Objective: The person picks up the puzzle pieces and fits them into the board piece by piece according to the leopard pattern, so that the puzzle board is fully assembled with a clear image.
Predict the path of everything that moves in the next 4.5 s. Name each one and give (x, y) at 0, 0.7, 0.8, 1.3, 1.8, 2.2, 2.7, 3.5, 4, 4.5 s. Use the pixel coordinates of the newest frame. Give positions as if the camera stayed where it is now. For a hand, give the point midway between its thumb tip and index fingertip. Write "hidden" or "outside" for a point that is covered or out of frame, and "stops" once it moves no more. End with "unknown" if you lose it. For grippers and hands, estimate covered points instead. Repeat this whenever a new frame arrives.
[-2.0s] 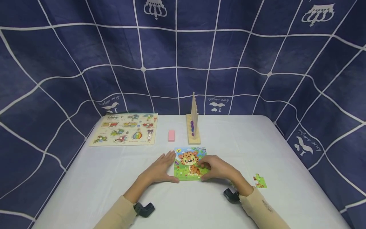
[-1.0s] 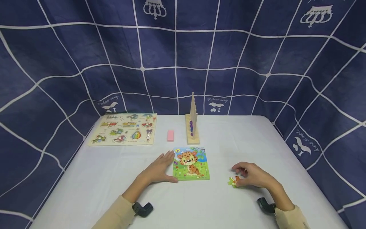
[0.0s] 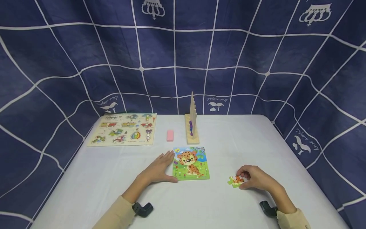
orange leopard-body puzzle piece: (237, 181) (237, 181) (237, 180) (233, 178) (227, 175) (217, 171) (202, 167) (192, 169) stops
right hand: (238, 185) (238, 185) (238, 185) (235, 182) (228, 179) (218, 175) (202, 172) (190, 174) stops

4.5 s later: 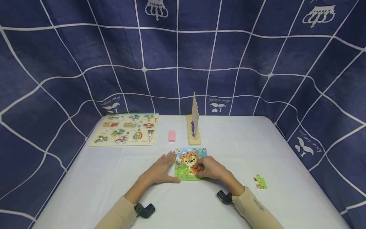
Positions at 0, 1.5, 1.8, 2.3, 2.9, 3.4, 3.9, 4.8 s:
right hand: (193, 176) (202, 177) (214, 178) (236, 179) (255, 184) (260, 186) stops

